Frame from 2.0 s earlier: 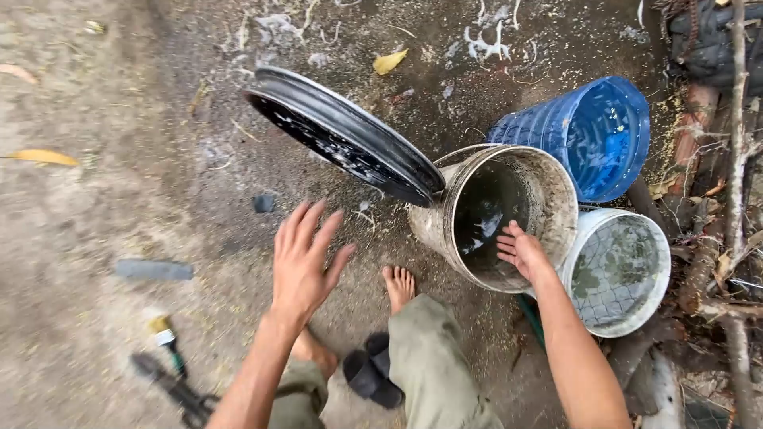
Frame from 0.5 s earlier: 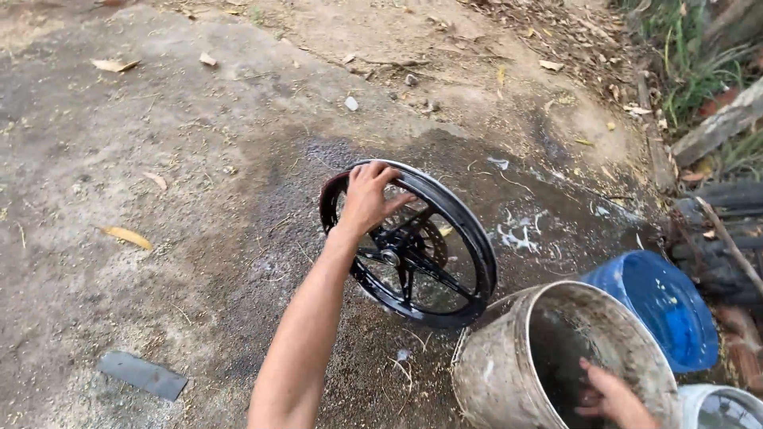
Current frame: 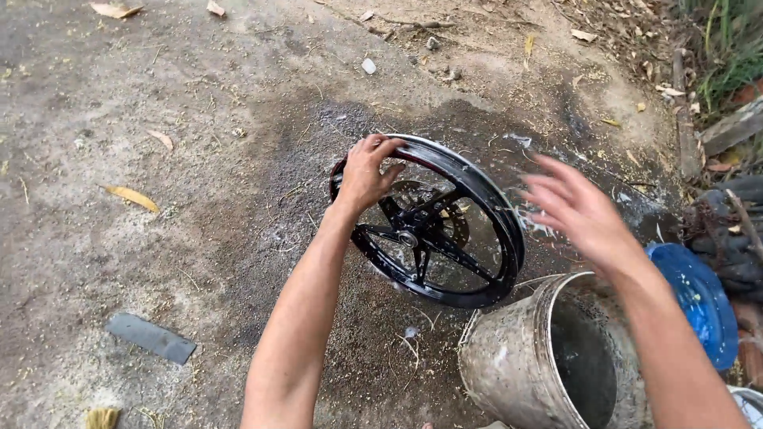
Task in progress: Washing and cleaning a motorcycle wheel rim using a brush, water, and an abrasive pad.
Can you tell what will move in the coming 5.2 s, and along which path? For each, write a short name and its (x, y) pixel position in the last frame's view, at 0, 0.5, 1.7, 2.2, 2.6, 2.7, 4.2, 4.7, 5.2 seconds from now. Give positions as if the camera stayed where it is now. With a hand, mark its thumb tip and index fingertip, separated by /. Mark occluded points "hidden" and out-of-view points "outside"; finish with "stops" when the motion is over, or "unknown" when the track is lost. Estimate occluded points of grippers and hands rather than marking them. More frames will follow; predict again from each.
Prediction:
black motorcycle wheel rim: (427, 222) (438, 230) (456, 231) (467, 254) (386, 289) (387, 285) hidden (461, 221) (455, 217)
paintbrush with black and green handle: (103, 418) (103, 418) (103, 418) (103, 418) (103, 418) (103, 418) (471, 356) (394, 320) (416, 264)
left hand: (403, 169)/(405, 142) (418, 166)/(422, 157) (397, 237)/(393, 239) (141, 392)/(142, 368) outside outside (445, 379)/(455, 359) (376, 334)/(384, 318) (411, 292)/(412, 284)
right hand: (536, 187)/(537, 154) (594, 277)/(588, 285) (476, 156)/(481, 156) (347, 322)/(347, 331) outside outside unknown

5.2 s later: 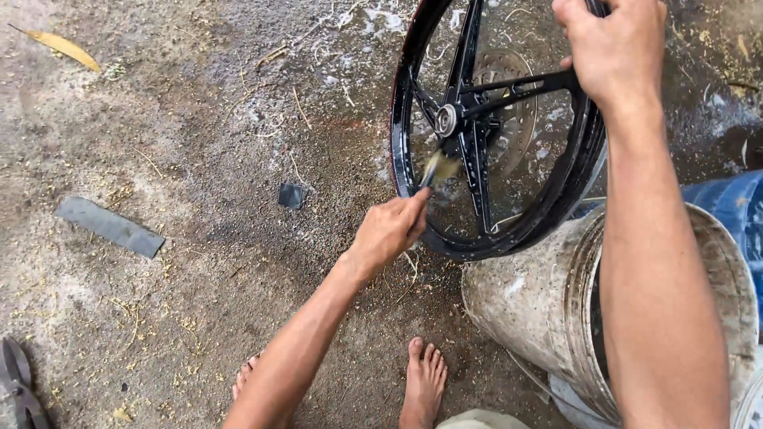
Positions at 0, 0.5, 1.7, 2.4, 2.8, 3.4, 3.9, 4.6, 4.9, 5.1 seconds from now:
black motorcycle wheel rim: (495, 117) (493, 114) (478, 116) (484, 118) (487, 111) (485, 105) (485, 119) (477, 115) (481, 122) (474, 124)
paintbrush with black and green handle: (430, 176) (409, 169) (402, 138) (383, 119) (372, 89) (379, 96) (438, 125) (461, 156) (461, 194) (437, 192)
left hand: (419, 213)/(421, 204) (406, 179)/(408, 168) (401, 130)/(408, 137) (374, 113)/(378, 109) (372, 97)/(374, 95) (384, 104)/(386, 97) (446, 130)/(451, 125) (487, 181)/(468, 190) (465, 197)/(456, 218) (440, 201)/(446, 202)
right hand: (562, 6)/outside (563, 19)/outside (548, 47)/(555, 2) (558, 54)/(566, 13) (563, 53)/(574, 9) (550, 45)/outside (533, 52)/(544, 5) (504, 36)/outside (503, 43)/outside (501, 37)/outside

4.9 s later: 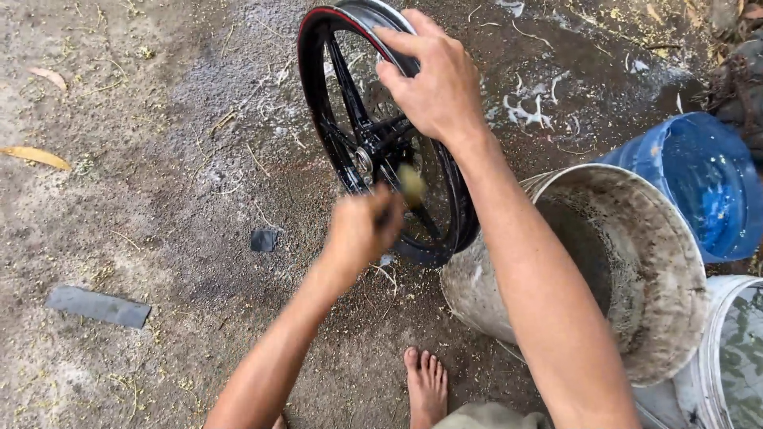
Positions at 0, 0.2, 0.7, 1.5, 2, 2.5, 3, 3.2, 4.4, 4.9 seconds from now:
black motorcycle wheel rim: (389, 133) (384, 136) (388, 139) (393, 144) (401, 123) (399, 129) (391, 134) (391, 130) (390, 129) (384, 128)
paintbrush with black and green handle: (396, 199) (376, 202) (416, 258) (371, 239) (318, 168) (331, 68) (303, 97) (318, 76) (431, 132) (423, 168)
left hand: (395, 200)/(393, 220) (376, 209)/(383, 209) (407, 255)/(414, 258) (372, 237)/(380, 237) (325, 169)/(327, 165) (339, 84)/(340, 69) (321, 95)/(319, 76) (329, 92)/(328, 78) (406, 109)/(428, 112) (402, 156)/(426, 153)

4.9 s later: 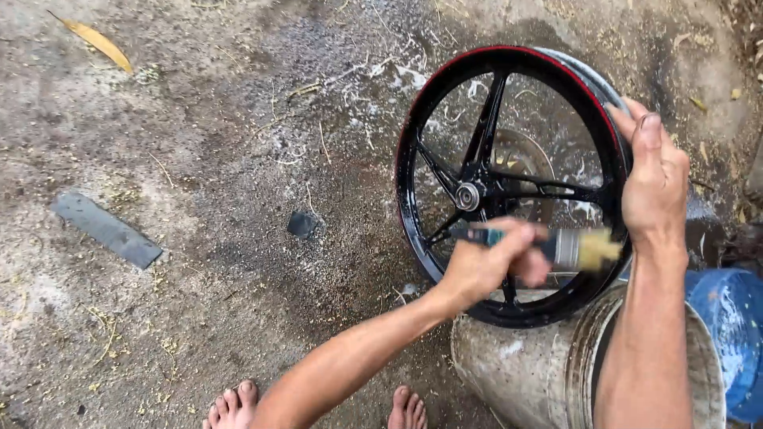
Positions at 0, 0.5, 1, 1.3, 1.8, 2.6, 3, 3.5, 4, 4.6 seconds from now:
paintbrush with black and green handle: (542, 243) (547, 223) (539, 241) (542, 257) (488, 319) (462, 260) (453, 210) (440, 174) (448, 165) (437, 159)
left hand: (529, 224)/(546, 228) (548, 230)/(569, 229) (529, 247)/(552, 241) (533, 260)/(554, 256) (487, 319)/(500, 321) (461, 262)/(465, 261) (444, 191)/(445, 199) (447, 188)/(454, 181) (449, 162)/(452, 155) (438, 160)/(441, 163)
right hand: (653, 115)/(618, 101) (635, 128)/(610, 115) (629, 127)/(613, 109) (635, 123)/(611, 104) (592, 125)/(593, 109) (582, 131)/(594, 107) (576, 133)/(588, 107) (586, 136)/(596, 112) (576, 140)/(587, 116) (589, 140)/(599, 117)

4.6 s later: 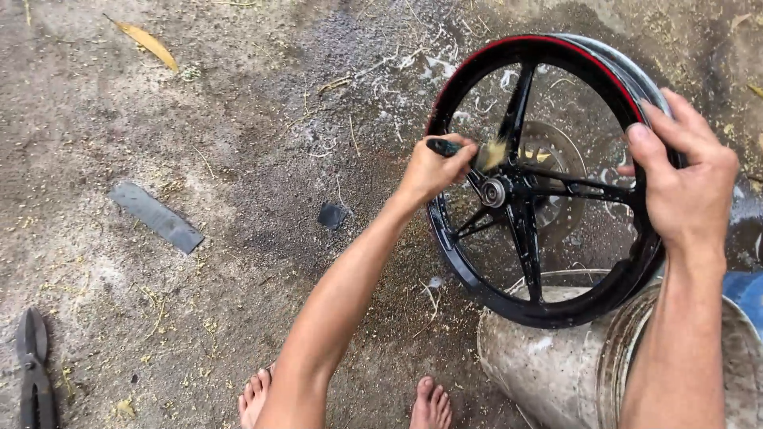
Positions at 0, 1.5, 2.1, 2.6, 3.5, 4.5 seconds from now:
black motorcycle wheel rim: (548, 181) (536, 188) (531, 161) (535, 164) (544, 159) (570, 143)
paintbrush with black and green handle: (467, 151) (417, 214) (327, 196) (388, 167) (419, 112) (415, 140)
left hand: (469, 152)/(472, 155) (419, 200)/(420, 215) (304, 217)/(320, 179) (406, 169)/(405, 155) (419, 129)/(425, 109) (419, 151)/(421, 144)
right hand: (632, 129)/(643, 104) (585, 94)/(609, 47) (579, 88)/(600, 44) (583, 104)/(610, 64) (593, 103)/(626, 51) (657, 66)/(663, 83)

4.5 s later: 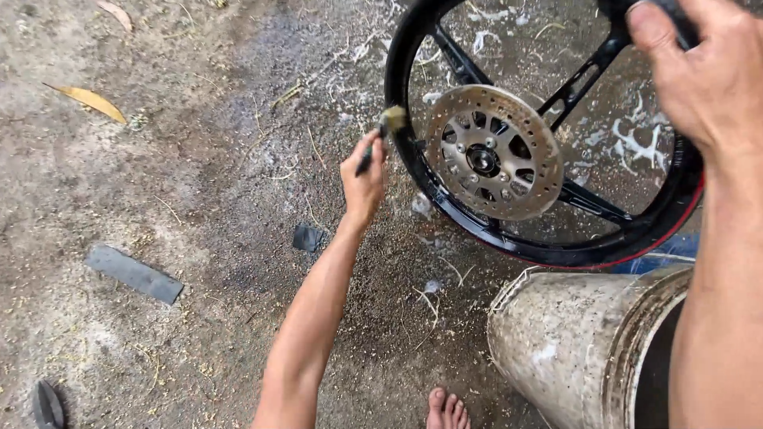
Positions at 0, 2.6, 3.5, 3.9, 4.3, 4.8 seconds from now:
black motorcycle wheel rim: (542, 119) (520, 152) (526, 141) (519, 138) (511, 157) (522, 173)
paintbrush with black and green handle: (378, 139) (594, 264) (555, 121) (519, 87) (563, 187) (511, 175)
left hand: (384, 152)/(386, 142) (582, 270)/(604, 255) (554, 161)/(592, 133) (504, 94)/(531, 88) (571, 194)/(585, 158) (531, 164)/(535, 155)
right hand: (635, 1)/(650, 21) (646, 71)/(674, 97) (697, 66)/(694, 24) (700, 54)/(693, 21) (681, 74)/(673, 38) (671, 77)/(663, 37)

